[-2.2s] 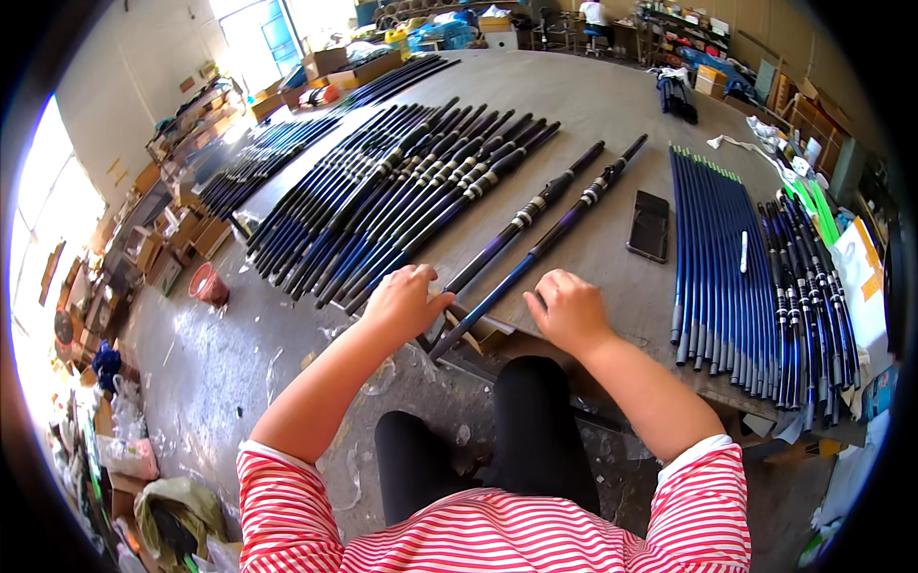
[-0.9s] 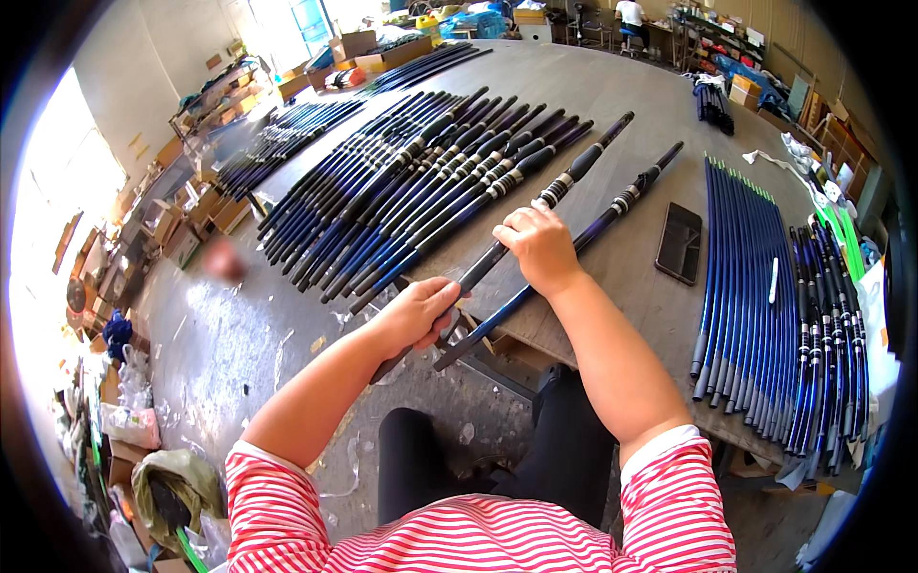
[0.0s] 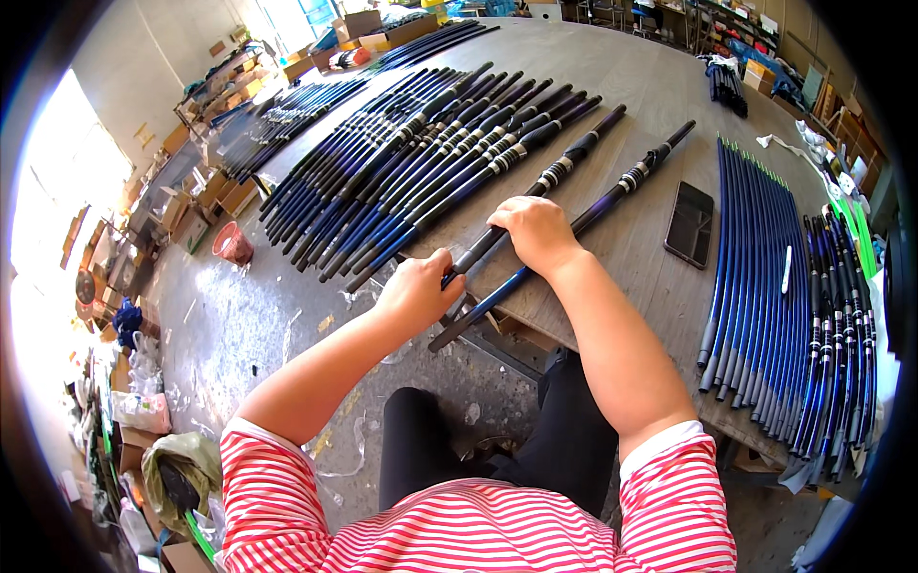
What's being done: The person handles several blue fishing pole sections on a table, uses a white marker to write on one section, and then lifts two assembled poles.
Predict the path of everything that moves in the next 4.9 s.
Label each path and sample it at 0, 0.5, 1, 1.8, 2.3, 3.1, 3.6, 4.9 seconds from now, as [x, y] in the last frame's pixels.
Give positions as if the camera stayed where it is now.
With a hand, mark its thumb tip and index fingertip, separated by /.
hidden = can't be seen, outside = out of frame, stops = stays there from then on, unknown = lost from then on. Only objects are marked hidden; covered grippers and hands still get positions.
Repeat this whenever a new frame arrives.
blue and purple telescopic fishing pole: [571, 232] [578, 228] [557, 229] [522, 237] [539, 235] [537, 233] [534, 248] [533, 251]
left hand: [462, 279]/[444, 273] [482, 333]/[469, 310] [472, 345]/[468, 357] [457, 341]/[479, 348] [467, 328]/[461, 302] [497, 300]/[483, 279] [455, 342]/[458, 335] [446, 366]/[436, 348]
right hand: [507, 222]/[497, 222] [632, 179]/[644, 174] [580, 187]/[587, 205] [541, 171]/[544, 185] [553, 199]/[584, 183] [551, 202]/[566, 185] [557, 205]/[571, 193] [558, 197]/[572, 199]

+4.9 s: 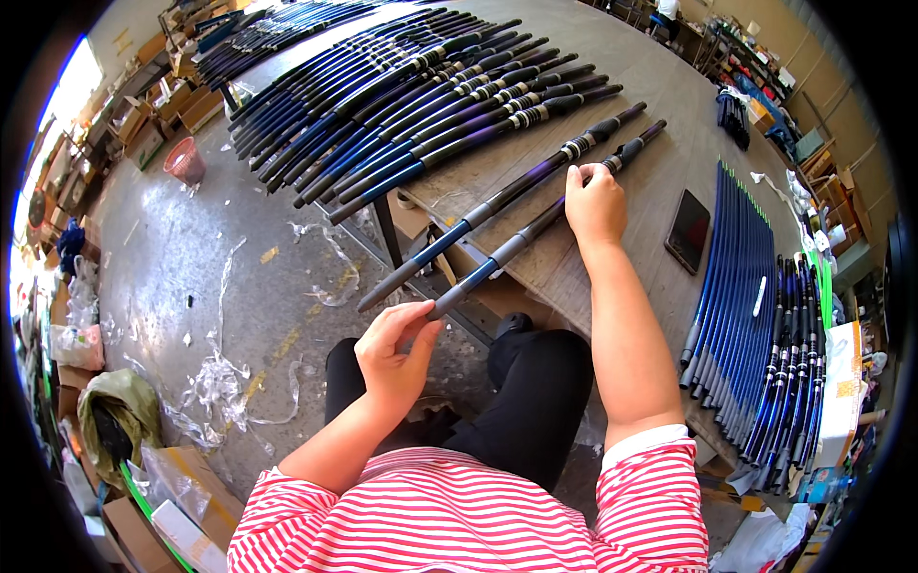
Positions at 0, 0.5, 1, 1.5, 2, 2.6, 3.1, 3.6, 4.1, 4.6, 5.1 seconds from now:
blue and purple telescopic fishing pole: [509, 193] [509, 193] [507, 204] [506, 204] [496, 206] [481, 224] [464, 242] [456, 243] [464, 247] [466, 245] [514, 202]
blue and purple telescopic fishing pole: [548, 218] [544, 224] [547, 227] [547, 227] [532, 225] [513, 251] [492, 268] [485, 267] [489, 267] [495, 265] [549, 222]
left hand: [435, 325]/[427, 304] [391, 322]/[404, 312] [384, 313]/[381, 295] [396, 298]/[399, 273] [408, 312]/[402, 288] [251, 449]/[251, 423] [212, 492]/[207, 476] [197, 493]/[198, 478] [194, 505]/[190, 490] [195, 515]/[194, 505] [206, 523]/[210, 514]
right hand: [574, 169]/[585, 175] [569, 167]/[581, 168] [569, 163]/[578, 164] [566, 161]/[576, 160] [559, 160]/[567, 154] [396, 378]/[420, 381] [442, 297]/[410, 284] [448, 279]/[416, 270] [444, 273]/[424, 268] [407, 311]/[397, 290] [363, 360]/[350, 337]

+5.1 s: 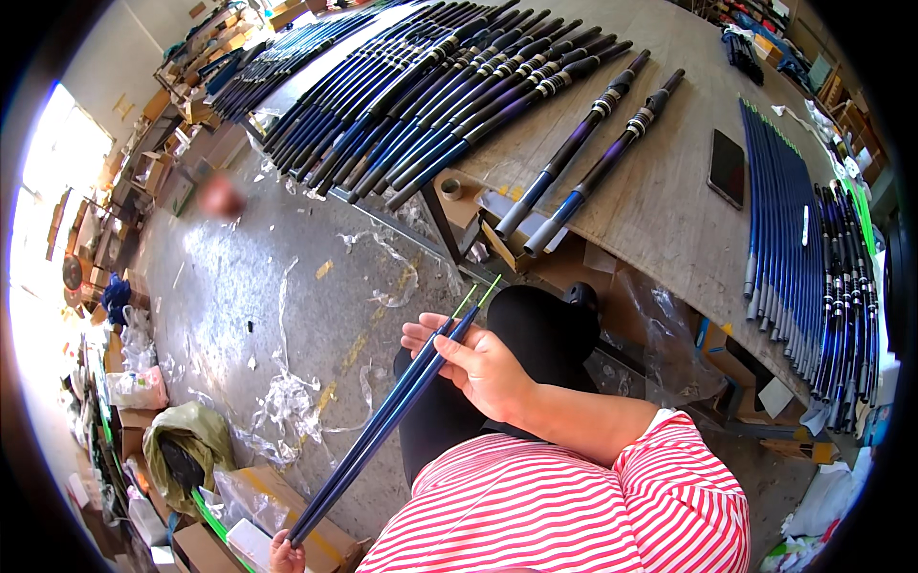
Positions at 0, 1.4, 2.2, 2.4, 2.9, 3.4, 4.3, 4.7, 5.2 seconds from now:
blue and purple telescopic fishing pole: [559, 162] [559, 162] [528, 202] [522, 208] [520, 215] [527, 212] [518, 213] [527, 203] [549, 178]
blue and purple telescopic fishing pole: [595, 175] [595, 175] [563, 215] [556, 222] [550, 230] [555, 226] [552, 233] [560, 231] [588, 211]
left hand: [285, 532]/[289, 523] [325, 517]/[334, 517] [293, 523]/[292, 527] [291, 524]/[292, 526] [285, 522]/[284, 517] [259, 528]/[255, 518] [281, 507]/[288, 499] [356, 398]/[383, 386] [448, 269]/[481, 276]
right hand: [440, 335]/[424, 317] [415, 359]/[400, 358] [461, 293]/[442, 300] [462, 290]/[443, 295] [471, 286]/[451, 287] [489, 263]/[467, 269] [532, 180]/[524, 159] stops

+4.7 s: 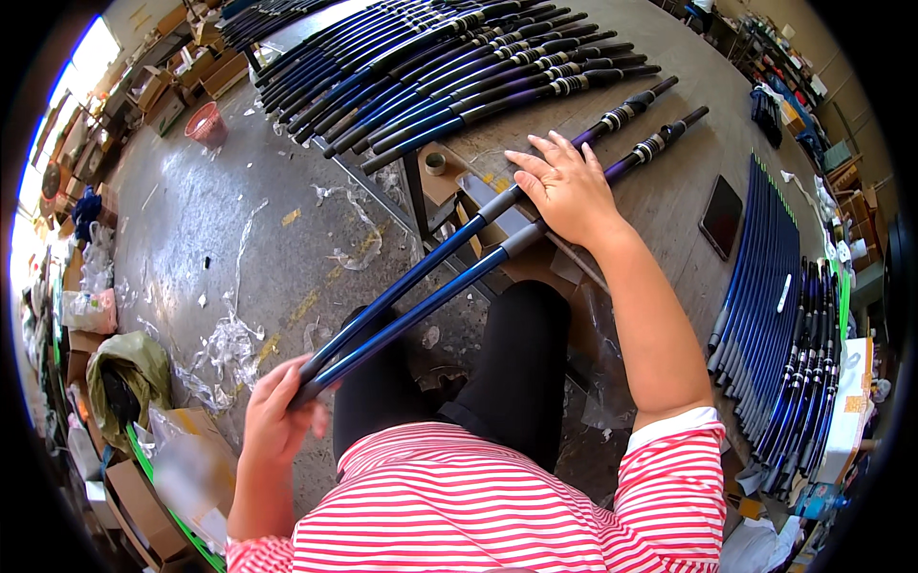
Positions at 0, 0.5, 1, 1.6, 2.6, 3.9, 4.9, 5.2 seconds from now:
blue and purple telescopic fishing pole: [509, 198] [539, 178] [544, 177] [540, 175] [553, 161] stops
blue and purple telescopic fishing pole: [535, 232] [568, 219] [568, 222] [555, 223] [595, 189] [393, 275] [711, 203] [717, 230]
left hand: [289, 367]/[319, 358] [410, 249]/[443, 264] [413, 247]/[440, 269] [407, 245]/[434, 271] [426, 324]/[459, 343] [204, 295]/[225, 280] [446, 316]/[508, 358] [460, 369]/[491, 378]
right hand: [520, 176]/[515, 152] [519, 177]/[515, 156] [520, 176]/[517, 154] [518, 176]/[516, 153] [659, 131]/[653, 126] [678, 271]/[628, 223] [511, 346]/[507, 331] [507, 369]/[514, 340]

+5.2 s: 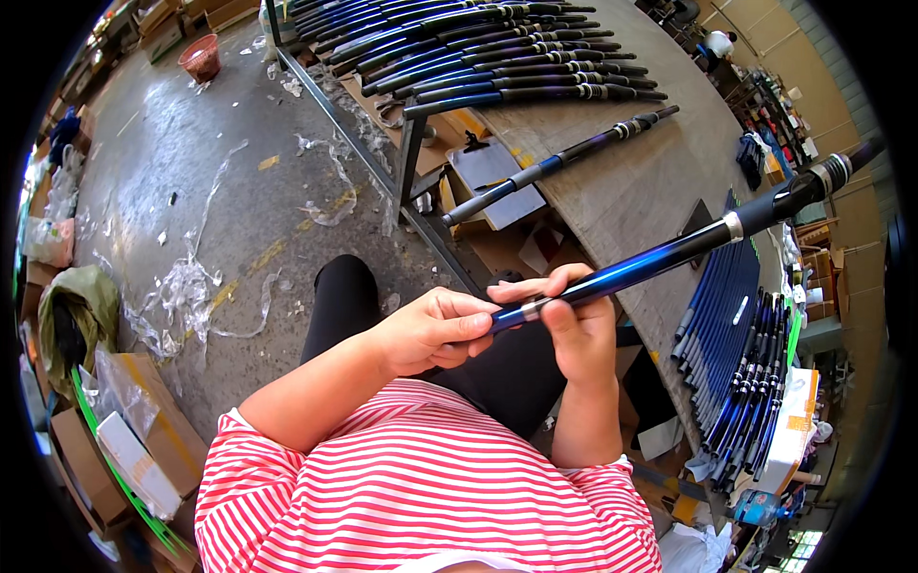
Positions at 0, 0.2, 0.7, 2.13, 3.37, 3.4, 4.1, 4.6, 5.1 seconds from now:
blue and purple telescopic fishing pole: [691, 246] [686, 247] [589, 193] [587, 217] [582, 199] [581, 199] [608, 242] [581, 184] [500, 235]
left hand: [483, 312]/[506, 326] [481, 319]/[493, 344] [236, 339]/[239, 361] [385, 363]/[361, 381] [342, 346]/[324, 322] [339, 345]/[323, 322] [300, 422]/[265, 445] [335, 302]/[332, 368] [265, 329]/[230, 346]
right hand: [541, 310]/[544, 288] [494, 336]/[515, 298] [663, 155]/[657, 155] [660, 149]/[652, 166] [636, 152]/[633, 159] [637, 153]/[634, 160] [702, 179]/[687, 188] [504, 257]/[417, 216] [639, 218]/[604, 181]

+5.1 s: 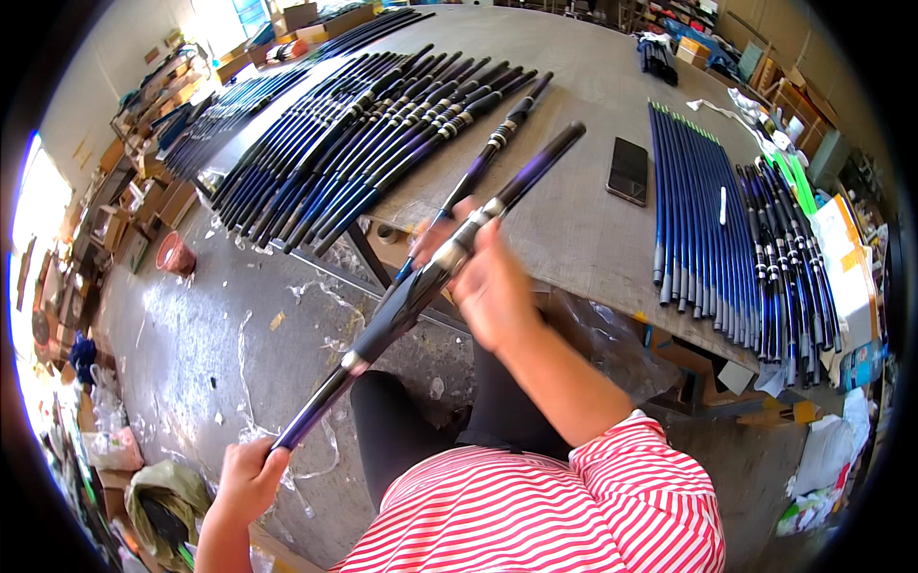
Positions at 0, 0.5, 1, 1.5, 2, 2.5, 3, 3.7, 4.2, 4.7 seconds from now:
blue and purple telescopic fishing pole: [470, 178] [470, 178] [470, 178] [459, 190] [440, 201] [465, 212] [578, 283] [381, 332] [359, 373] [462, 209]
blue and purple telescopic fishing pole: [390, 318] [221, 411] [572, 49] [545, 164] [497, 173] stops
left hand: [285, 454]/[270, 473] [82, 380]/[64, 366] [372, 335]/[345, 302] [393, 279]/[410, 283] [365, 287]/[394, 288] [373, 349]/[403, 336] [366, 371]/[388, 404] [212, 396]/[223, 366] [228, 407]/[229, 384] [371, 353]/[387, 338]
right hand: [497, 225]/[458, 215] [433, 359]/[437, 389] [567, 296]/[519, 316] [541, 215]/[524, 224] [475, 224]/[490, 217] [442, 214]/[440, 208] [591, 264]/[555, 187] [486, 294]/[457, 289] [528, 282]/[495, 304] [455, 391]/[446, 402]

